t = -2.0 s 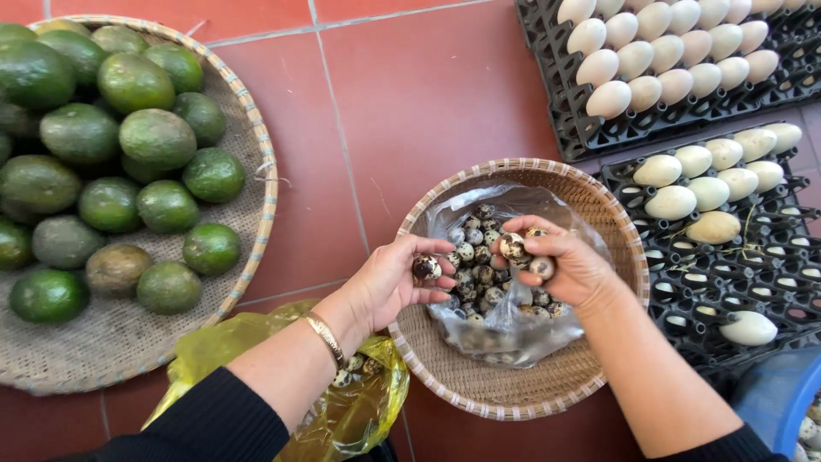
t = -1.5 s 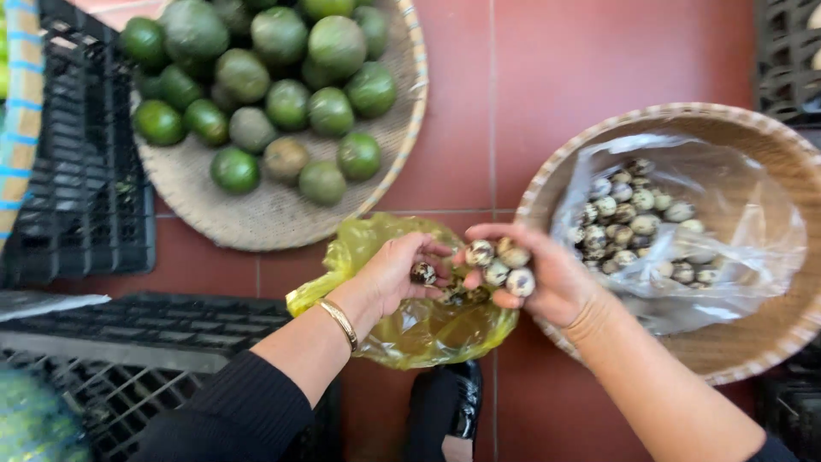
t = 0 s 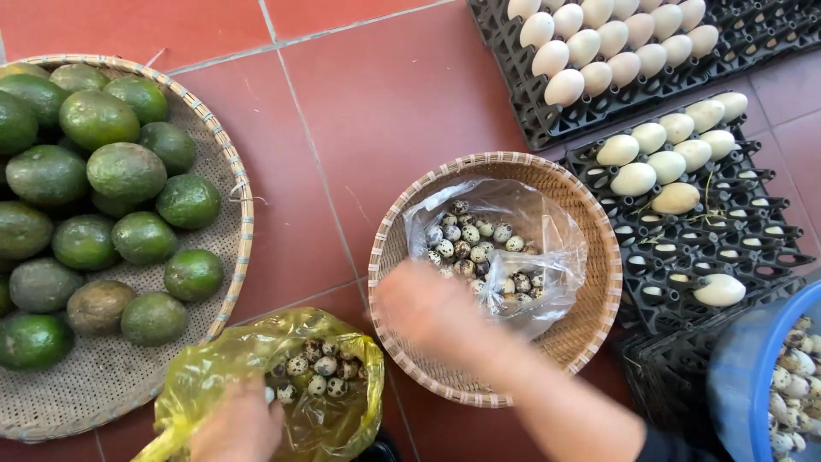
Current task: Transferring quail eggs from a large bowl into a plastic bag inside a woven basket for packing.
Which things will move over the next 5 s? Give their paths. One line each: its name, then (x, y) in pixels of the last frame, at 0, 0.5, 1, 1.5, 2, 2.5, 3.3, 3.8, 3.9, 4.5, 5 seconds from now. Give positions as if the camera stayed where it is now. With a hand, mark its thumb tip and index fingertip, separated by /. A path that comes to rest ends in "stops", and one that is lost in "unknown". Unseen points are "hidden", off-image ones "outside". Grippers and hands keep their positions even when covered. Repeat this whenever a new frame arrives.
pair of pale quail eggs: hidden hidden hidden hidden (443, 245) (443, 242) (443, 236) (393, 269) (352, 294) (273, 371) hidden
handful of speckled quail eggs: hidden hidden hidden hidden (500, 226) (478, 239) (498, 234) (456, 260) (425, 281) (321, 384) hidden
left hand: (284, 405)/(274, 423) (455, 300)/(445, 306) (431, 244)/(434, 231) (440, 231)/(439, 232) (447, 258)/(446, 247) (448, 264)/(440, 251) (452, 214)/(463, 221) (375, 229)/(414, 242) (343, 261)/(377, 266) (274, 349)/(292, 340) (276, 361)/(280, 345)
right hand: (376, 313)/(388, 321) (498, 271)/(496, 270) (456, 216)/(466, 208) (474, 208)/(467, 207) (488, 219)/(482, 210) (468, 247)/(471, 235) (505, 202)/(480, 216) (475, 206)/(435, 242) (446, 223)/(406, 261) (312, 406)/(307, 392) (302, 382)/(299, 378)

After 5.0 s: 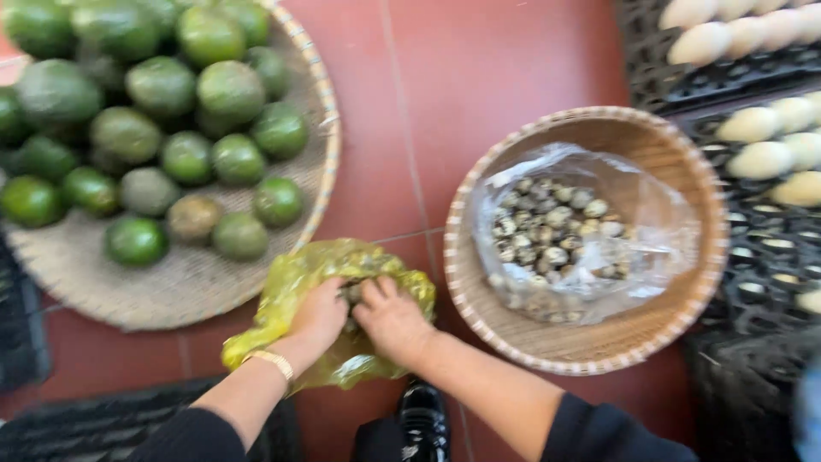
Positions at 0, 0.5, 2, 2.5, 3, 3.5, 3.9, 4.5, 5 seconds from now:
handful of speckled quail eggs: hidden hidden hidden (607, 198) (599, 190) (591, 182) (610, 188) (652, 196) (653, 209)
left hand: (345, 297)/(349, 283) (367, 326)/(353, 302) (535, 205)/(544, 199) (533, 188)/(537, 181) (527, 197)/(528, 189) (537, 209)/(528, 194) (546, 199)/(549, 196) (583, 192)/(566, 194) (564, 212)/(572, 203)
right hand: (371, 319)/(369, 315) (561, 226)/(548, 217) (571, 203)/(563, 186) (581, 177)/(575, 177) (563, 186)/(570, 175) (582, 191)/(585, 189) (622, 174)/(591, 176) (658, 187)/(644, 174) (638, 199)/(630, 186)

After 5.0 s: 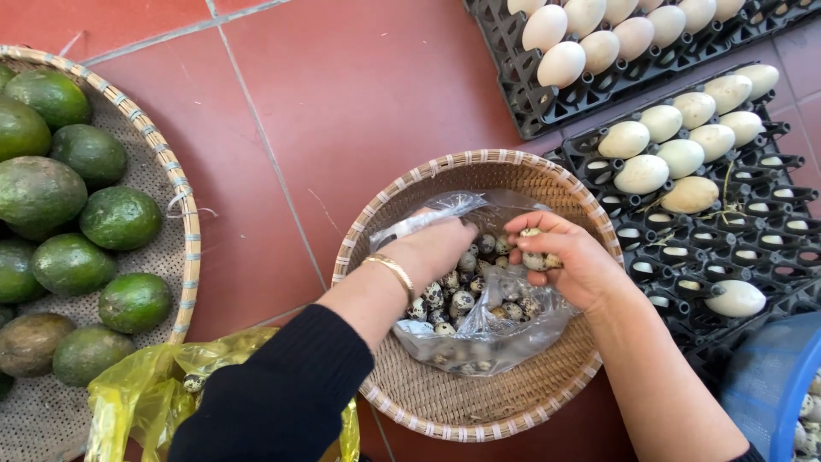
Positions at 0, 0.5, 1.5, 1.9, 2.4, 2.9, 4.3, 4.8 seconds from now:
handful of speckled quail eggs: (536, 252) (503, 267) hidden hidden hidden hidden hidden hidden
left hand: (458, 256)/(466, 243) (417, 269)/(451, 262) (212, 395)/(221, 385) (235, 399)/(221, 362) (408, 369)/(407, 362) (406, 279)/(411, 270) (435, 245)/(431, 237) (416, 262)/(418, 256)
right hand: (520, 244)/(512, 228) (526, 223)/(479, 229) (242, 394)/(235, 375) (252, 432)/(234, 395) (451, 238)/(440, 233) (433, 244)/(450, 233) (463, 245)/(465, 236) (469, 228)/(471, 230)

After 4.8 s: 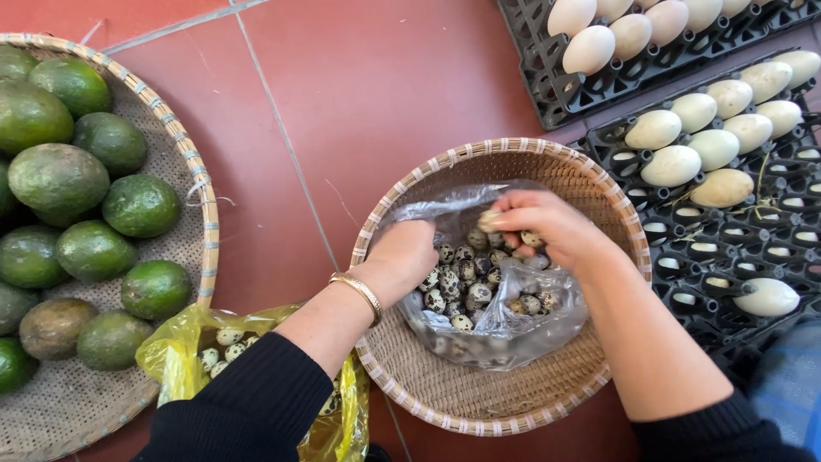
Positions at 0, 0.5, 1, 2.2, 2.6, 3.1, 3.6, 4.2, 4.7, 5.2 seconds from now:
handful of speckled quail eggs: (511, 230) (568, 232) (565, 235) hidden hidden hidden hidden hidden hidden hidden
left hand: (434, 257)/(436, 251) (461, 237)/(466, 240) (488, 265)/(481, 250) (217, 373)/(221, 369) (224, 375)/(219, 360) (275, 430)/(285, 416) (423, 306)/(423, 303) (438, 274)/(444, 269) (420, 286)/(450, 254) (448, 295)/(461, 258)
right hand: (491, 223)/(492, 226) (567, 212)/(545, 211) (583, 190)/(544, 207) (274, 402)/(244, 382) (271, 428)/(239, 383) (448, 302)/(410, 273) (453, 306)/(440, 298) (577, 275)/(556, 271) (573, 275)/(553, 268) (572, 280)/(553, 271)

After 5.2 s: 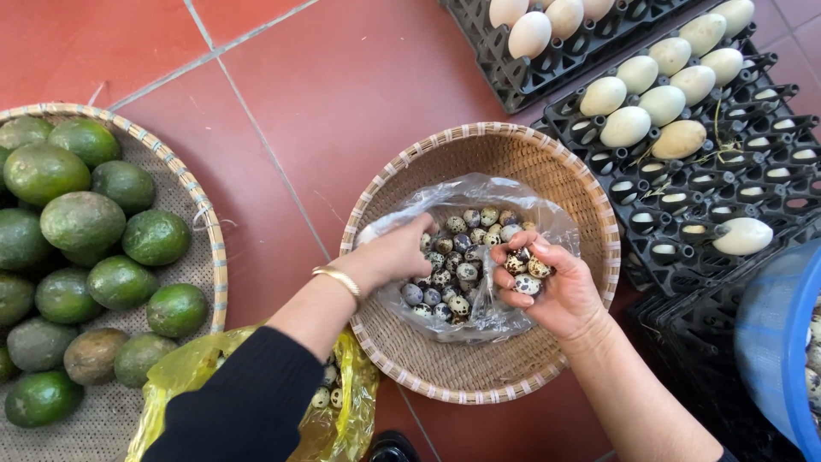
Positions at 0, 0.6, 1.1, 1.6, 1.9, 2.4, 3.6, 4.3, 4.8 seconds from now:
handful of speckled quail eggs: (526, 269) (451, 320) (266, 388) hidden hidden hidden hidden hidden hidden
pair of speckled quail eggs: (425, 243) (338, 321) (250, 363) hidden hidden hidden hidden hidden hidden
left hand: (424, 280)/(435, 245) (336, 290)/(362, 283) (262, 366)/(268, 357) (242, 350)/(256, 359) (247, 347)/(257, 351) (408, 355)/(419, 328) (425, 292)/(416, 287) (411, 260)/(412, 252) (410, 263)/(419, 269)
right hand: (532, 248)/(515, 243) (458, 286)/(421, 295) (262, 414)/(266, 390) (276, 384)/(263, 351) (277, 399)/(251, 345) (431, 258)/(440, 261) (473, 302)/(471, 288) (452, 275)/(424, 260) (447, 272)/(429, 262)

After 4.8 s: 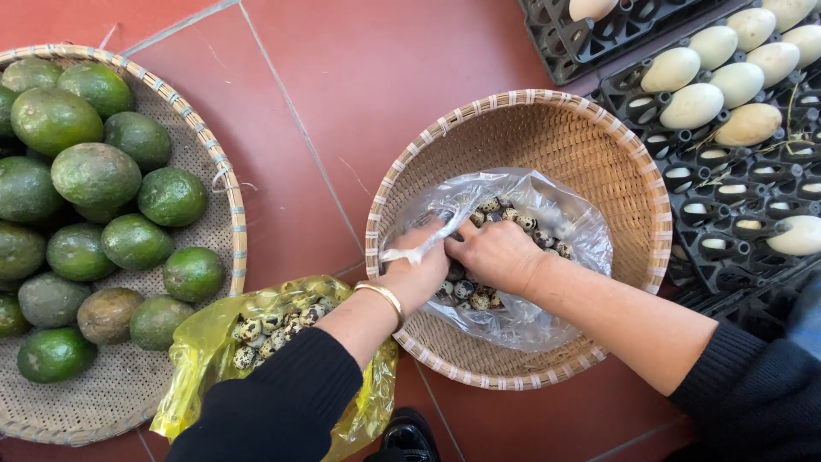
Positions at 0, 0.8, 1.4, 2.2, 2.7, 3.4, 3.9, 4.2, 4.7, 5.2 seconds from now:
clear plastic bag of quail eggs: (496, 257) (496, 257) (496, 257) (496, 257) (496, 257) (501, 275) (502, 263) (499, 257) (503, 258) (506, 253)
handful of speckled quail eggs: hidden (521, 237) (496, 258) hidden hidden hidden hidden hidden hidden hidden
pair of speckled quail eggs: hidden (472, 257) (347, 338) hidden hidden hidden hidden hidden hidden hidden
left hand: (436, 244)/(444, 251) (477, 261)/(477, 249) (340, 305)/(383, 301) (245, 324)/(256, 327) (262, 355)/(241, 324) (464, 355)/(436, 339) (426, 266)/(432, 223) (420, 251)/(429, 226) (423, 250)/(428, 244) (446, 256)/(437, 240)
right hand: (472, 254)/(454, 243) (531, 229)/(503, 219) (525, 211)/(477, 227) (261, 385)/(257, 380) (379, 340)/(369, 329) (529, 342)/(533, 340) (464, 292)/(455, 277) (465, 261)/(461, 238) (480, 236)/(477, 236) (478, 205)/(481, 201)

